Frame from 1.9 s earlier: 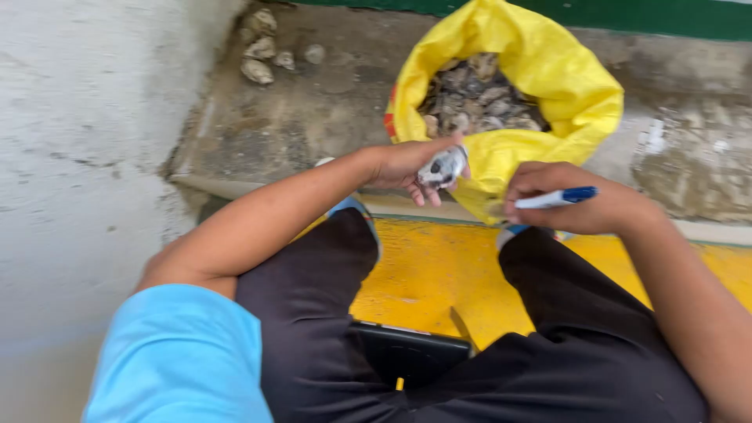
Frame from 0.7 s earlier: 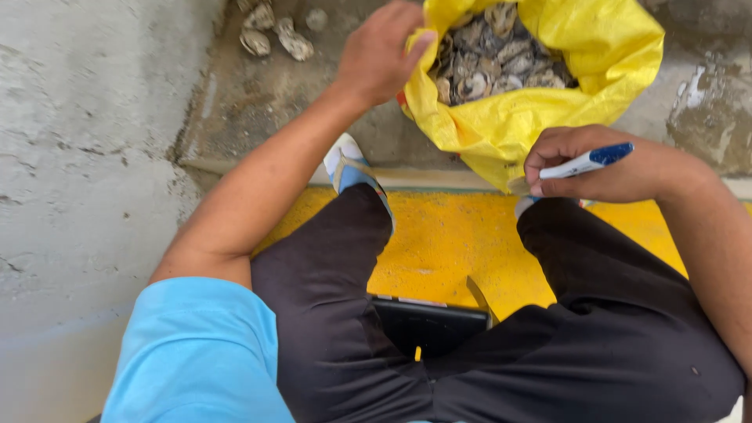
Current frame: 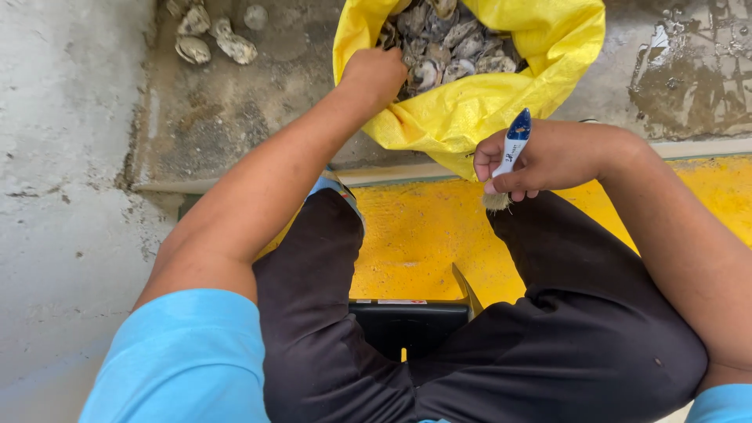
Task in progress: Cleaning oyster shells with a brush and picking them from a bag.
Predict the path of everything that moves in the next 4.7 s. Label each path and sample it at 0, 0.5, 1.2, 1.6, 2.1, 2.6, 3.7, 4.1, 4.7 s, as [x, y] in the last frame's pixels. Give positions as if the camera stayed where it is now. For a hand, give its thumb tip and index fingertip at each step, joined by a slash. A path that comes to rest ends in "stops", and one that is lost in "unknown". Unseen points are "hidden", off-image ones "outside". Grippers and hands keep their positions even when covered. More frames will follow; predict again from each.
white and blue paintbrush: [509, 159] [518, 154] [534, 71] [451, 92] [499, 124] [492, 120] [518, 72] [499, 71] [519, 59]
white oyster shell with dark spot: hidden [415, 86] [408, 78] [415, 88] [421, 121] [394, 120] [394, 107] [390, 98] [402, 104]
left hand: [389, 78]/[391, 78] [369, 102]/[369, 90] [352, 95]/[366, 82] [367, 109]/[378, 98] [378, 148]/[398, 76] [360, 136]/[415, 62] [393, 142]/[399, 60] [401, 137]/[394, 59] [395, 133]/[410, 70]
right hand: [484, 190]/[491, 184] [506, 184]/[503, 174] [512, 87]/[528, 75] [430, 136]/[436, 90] [446, 151]/[496, 133] [427, 164]/[482, 127] [462, 74]/[473, 67] [470, 57]/[468, 68] [469, 66]/[473, 64]

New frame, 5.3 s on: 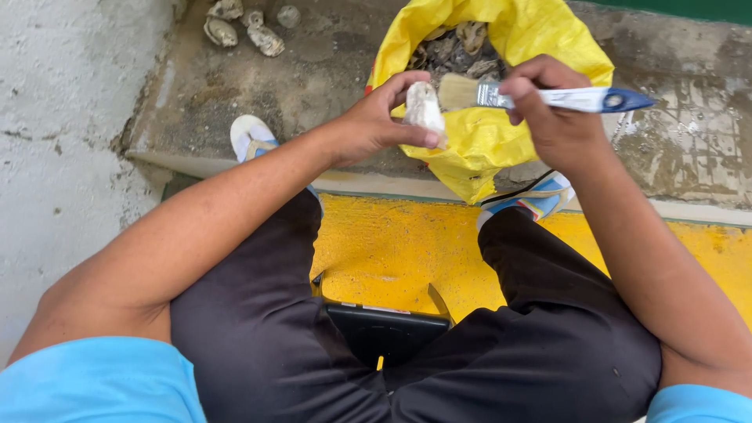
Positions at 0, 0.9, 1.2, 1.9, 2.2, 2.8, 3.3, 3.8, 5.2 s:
white and blue paintbrush: [541, 98] [538, 107] [535, 110] [537, 116] [521, 107] [495, 129] [529, 98] [489, 119] [508, 113]
white oyster shell with dark spot: [424, 113] [425, 105] [425, 101] [424, 103] [423, 107] [420, 100] [421, 95] [413, 97] [420, 117]
left hand: [432, 142]/[431, 77] [432, 147]/[441, 52] [430, 143]/[445, 67] [427, 142]/[441, 64] [431, 148]/[439, 54] [426, 131]/[432, 67] [435, 124]/[424, 69] [408, 88]/[434, 91] [425, 128]/[425, 78]
right hand: [499, 91]/[503, 92] [499, 114]/[498, 113] [491, 111]/[494, 122] [492, 99]/[505, 104] [481, 106]/[491, 100] [478, 138]/[468, 135] [527, 96]/[516, 89] [481, 110]/[474, 105] [484, 116]/[480, 111]

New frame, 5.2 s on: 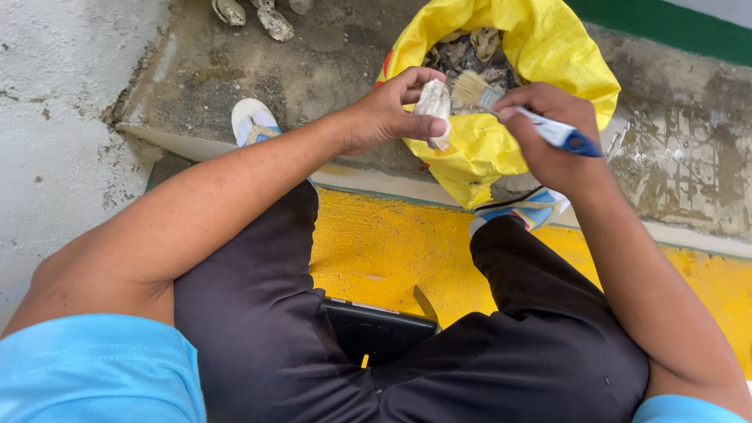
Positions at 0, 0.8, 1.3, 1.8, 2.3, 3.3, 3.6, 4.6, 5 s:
white and blue paintbrush: [525, 116] [505, 130] [527, 116] [502, 135] [506, 132] [547, 107] [543, 114] [526, 115] [528, 120]
white oyster shell with dark spot: [434, 112] [432, 111] [433, 99] [433, 100] [435, 95] [434, 104] [429, 111] [422, 108] [425, 115]
left hand: [441, 122]/[440, 74] [454, 147]/[454, 68] [444, 151]/[456, 49] [441, 149]/[458, 70] [447, 150]/[463, 55] [425, 120]/[455, 48] [418, 113]/[446, 68] [418, 112]/[435, 84] [440, 96]/[433, 81]
right hand: [500, 116]/[497, 112] [483, 130]/[479, 123] [507, 110]/[502, 103] [483, 146]/[477, 138] [495, 117]/[493, 110] [543, 99]/[531, 95] [523, 111]/[513, 109] [522, 115]/[509, 112] [506, 121]/[496, 119]

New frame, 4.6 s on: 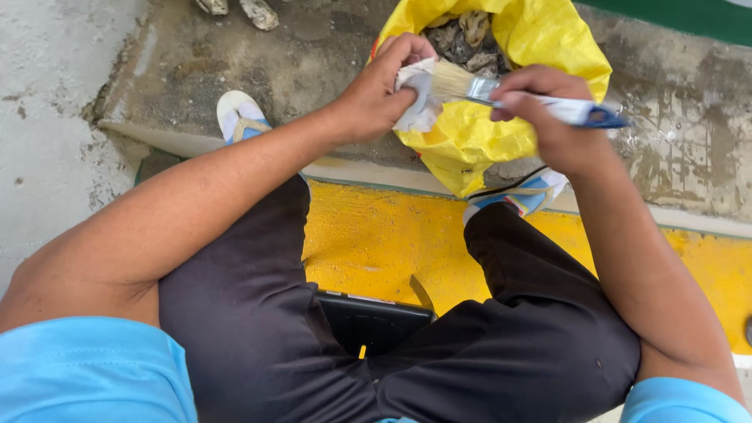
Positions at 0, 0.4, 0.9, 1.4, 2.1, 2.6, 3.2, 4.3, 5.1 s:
white and blue paintbrush: [526, 101] [528, 106] [553, 96] [548, 110] [567, 100] [556, 100] [549, 92] [635, 113] [607, 119]
white oyster shell with dark spot: [418, 95] [421, 102] [428, 109] [436, 91] [441, 74] [443, 74] [495, 88] [537, 101] [520, 108]
left hand: [414, 99]/[432, 69] [437, 82]/[429, 66] [427, 97]/[424, 85] [427, 76]/[423, 63] [420, 63]/[413, 54] [421, 59]/[417, 51] [471, 81]/[462, 67] [479, 172]/[509, 39] [489, 163]/[530, 44]
right hand: [522, 101]/[508, 98] [505, 108]/[495, 106] [544, 91]/[529, 92] [519, 116]/[513, 110] [533, 101]/[525, 97] [524, 97]/[524, 92] [516, 120]/[531, 85] [614, 69]/[555, 92] [584, 77]/[539, 102]

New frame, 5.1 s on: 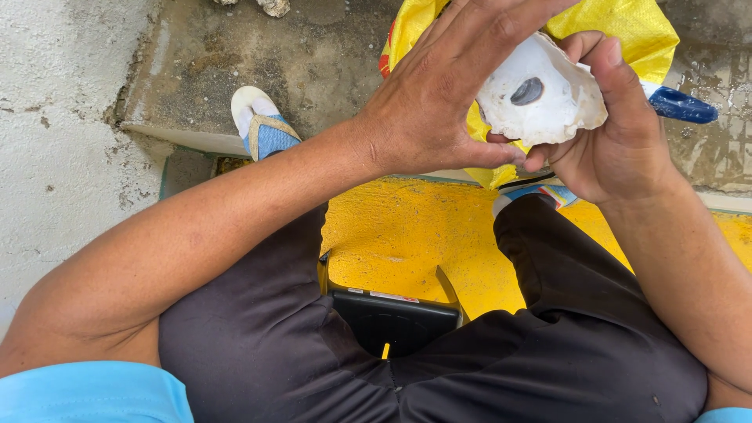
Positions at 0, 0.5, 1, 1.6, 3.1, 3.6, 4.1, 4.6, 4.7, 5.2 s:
white and blue paintbrush: [652, 98] [697, 16] [588, 150] [556, 133] [517, 127] [549, 104] [529, 120] [599, 89] [599, 72] [597, 46]
white oyster shell with dark spot: [539, 90] [516, 80] [501, 66] [493, 67] [483, 61] [514, 42] [489, 67] [482, 41] [479, 25] [483, 38]
left hand: [504, 156]/[545, 14] [494, 131]/outside [481, 108]/outside [475, 104]/outside [461, 97]/outside [488, 83]/outside [470, 86]/outside [451, 77]/outside [458, 79]/outside [473, 79]/outside
right hand: [624, 46]/[566, 80] [717, 55]/[670, 37] [555, 136]/[551, 121] [524, 143]/[514, 123] [498, 136]/[492, 119] [522, 107]/[519, 96] [507, 118]/[501, 112] [569, 92]/[565, 81] [573, 94]/[570, 80] [579, 59]/[592, 58]

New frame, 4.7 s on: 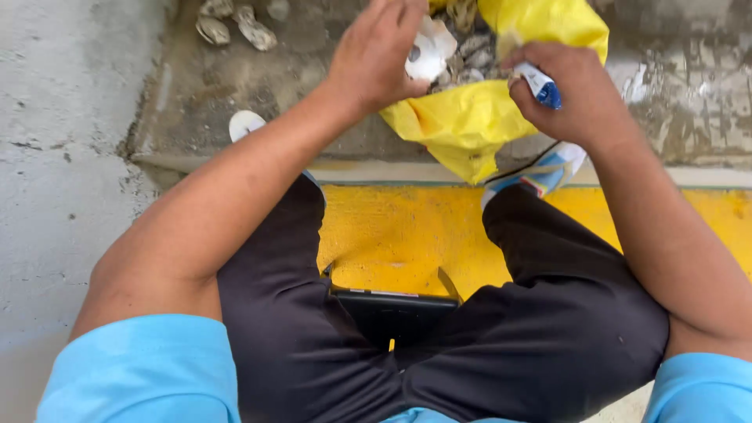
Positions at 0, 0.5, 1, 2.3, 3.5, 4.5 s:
white and blue paintbrush: [529, 75] [516, 55] [477, 67] [504, 63] [527, 60] [475, 85]
white oyster shell with dark spot: [430, 51] [434, 60] [455, 29] [450, 46] [443, 62] [446, 66]
left hand: [422, 96]/[426, 18] [433, 94]/[423, 17] [437, 78]/[438, 10] [432, 81]/[447, 9] [441, 97]/[445, 17] [445, 103]/[443, 35]
right hand: [512, 95]/[508, 85] [503, 66]/[516, 65] [482, 95]/[496, 89] [480, 72]/[475, 58] [513, 73]/[512, 62] [473, 89]/[466, 76]

